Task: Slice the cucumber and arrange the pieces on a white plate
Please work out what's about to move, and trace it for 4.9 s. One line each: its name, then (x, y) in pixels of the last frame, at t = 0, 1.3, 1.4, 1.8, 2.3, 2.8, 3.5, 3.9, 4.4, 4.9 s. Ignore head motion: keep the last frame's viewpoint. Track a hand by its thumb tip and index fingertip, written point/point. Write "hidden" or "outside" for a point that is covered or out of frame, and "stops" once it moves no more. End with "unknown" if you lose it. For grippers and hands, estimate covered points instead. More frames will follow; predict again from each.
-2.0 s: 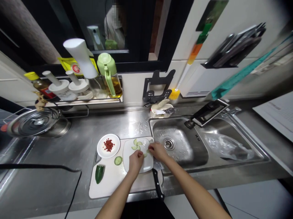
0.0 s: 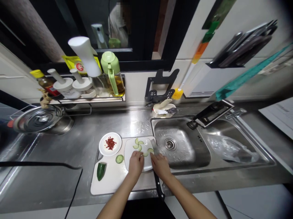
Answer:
S-shaped cucumber slice: (119, 159) (120, 159) (121, 158) (125, 158) (132, 165) (146, 156) (147, 154) stops
left hand: (141, 156)/(144, 154) (120, 160)/(118, 161) (121, 161)/(119, 162) (124, 159)/(122, 159) (131, 160)/(130, 160) (143, 153)/(143, 154) (144, 150)/(146, 150) (144, 148)/(147, 148) (145, 148)/(147, 146) (145, 148)/(146, 148)
right hand: (153, 158)/(150, 154) (134, 163)/(131, 164) (132, 162)/(129, 159) (129, 158)/(127, 160) (135, 165)/(133, 166) (150, 157)/(149, 160) (152, 155)/(151, 157) (152, 154)/(152, 155) stops

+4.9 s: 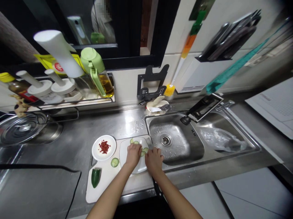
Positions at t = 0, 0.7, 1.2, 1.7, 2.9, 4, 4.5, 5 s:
S-shaped cucumber slice: (114, 162) (114, 162) (114, 162) hidden (115, 162) (129, 164) (133, 162) (134, 163)
left hand: (141, 148)/(141, 148) (143, 151)/(143, 153) (142, 151)/(143, 152) (117, 160)/(120, 157) (113, 164)/(113, 160) (125, 164)/(127, 163) (130, 163)/(134, 161) (130, 165)/(134, 161)
right hand: (147, 154)/(148, 154) (147, 155)/(147, 154) (147, 155)/(147, 155) (146, 163)/(146, 165) (136, 172)/(135, 173) (132, 164)/(131, 166) (138, 164)/(136, 162) (138, 164)/(137, 165)

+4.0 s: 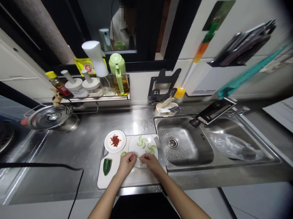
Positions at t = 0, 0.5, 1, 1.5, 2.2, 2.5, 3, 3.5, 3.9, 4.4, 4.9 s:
S-shaped cucumber slice: (123, 155) (123, 155) (123, 155) (123, 155) (123, 155) (123, 155) (123, 155) (123, 155) (124, 156) (125, 156) (128, 159)
left hand: (135, 157)/(137, 157) (140, 157)/(142, 156) (139, 159)/(143, 157) (137, 162)/(143, 158) (136, 165)/(143, 158) (137, 165)/(143, 158) (137, 165)/(143, 158) (122, 159)/(123, 155) (122, 158)/(123, 154) (122, 157)/(122, 159) (128, 159)/(126, 160)
right hand: (141, 158)/(140, 160) (146, 159)/(145, 158) (146, 160)/(145, 161) (147, 166)/(143, 164) (148, 172)/(143, 166) (148, 173)/(142, 166) (146, 173)/(142, 167) (150, 169)/(147, 167) (148, 171)/(145, 170) (148, 171)/(145, 171) (136, 158)/(132, 155)

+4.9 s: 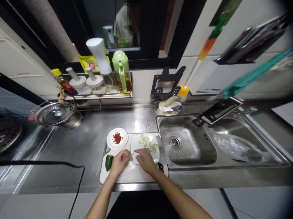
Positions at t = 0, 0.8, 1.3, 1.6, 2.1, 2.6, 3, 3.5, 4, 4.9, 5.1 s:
S-shaped cucumber slice: (130, 156) (141, 156) (143, 157) (143, 157) (143, 156) (143, 157) (144, 158) (145, 159) (145, 159) (142, 158) (142, 158)
left hand: (130, 156)/(127, 157) (139, 151)/(139, 154) (140, 157)/(139, 155) (140, 158)/(140, 156) (139, 159)/(139, 156) (139, 159)/(140, 157) (139, 160)/(141, 157) (140, 161)/(141, 158) (140, 162)/(143, 161) (122, 156)/(123, 153) (123, 156)/(123, 153)
right hand: (138, 156)/(134, 152) (143, 156)/(141, 158) (148, 154)/(147, 155) (147, 154)/(147, 155) (147, 153)/(147, 154) (145, 153)/(146, 154) (149, 155)/(148, 156) (150, 158)/(148, 158) (150, 159)/(147, 157) (153, 162)/(151, 162) (152, 162)/(150, 163)

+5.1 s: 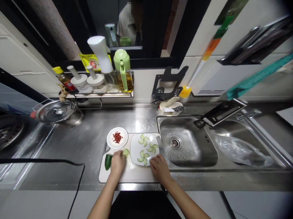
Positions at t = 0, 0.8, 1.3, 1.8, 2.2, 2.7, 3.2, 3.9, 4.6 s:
S-shaped cucumber slice: (125, 153) (126, 153) (128, 154) (130, 155) (133, 151) (135, 149) stops
left hand: (122, 156)/(123, 153) (123, 154)/(124, 153) (128, 155)/(127, 153) (128, 150)/(130, 152) (130, 150)/(129, 148) stops
right hand: (151, 162)/(150, 163) (143, 158)/(140, 159) (132, 153)/(130, 154) (132, 154)/(130, 155) (139, 149)/(137, 151) (140, 144)/(140, 147) (139, 145)/(139, 147) (140, 154)/(139, 148) (139, 155)/(139, 148)

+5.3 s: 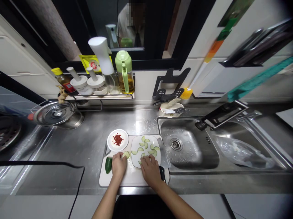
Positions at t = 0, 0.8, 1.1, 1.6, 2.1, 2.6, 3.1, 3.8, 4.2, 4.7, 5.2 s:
S-shaped cucumber slice: (126, 155) (131, 161) (130, 161) (131, 163) (137, 152) stops
left hand: (124, 156)/(123, 154) (130, 161)/(130, 161) (129, 159)/(129, 160) (132, 157)/(131, 155) (135, 148)/(135, 147) (136, 146)/(138, 145) (136, 146)/(138, 146) (135, 147)/(136, 149) (135, 148)/(136, 150) (130, 149)/(132, 148) (117, 153)/(119, 151)
right hand: (142, 164)/(141, 159) (135, 162)/(133, 161) (134, 163)/(132, 164) (136, 163)/(134, 165) (142, 154)/(141, 155) (142, 153)/(140, 153) (141, 153)/(140, 153) (139, 161)/(136, 158) (138, 162)/(137, 158) (146, 162)/(144, 162) (157, 168)/(155, 169)

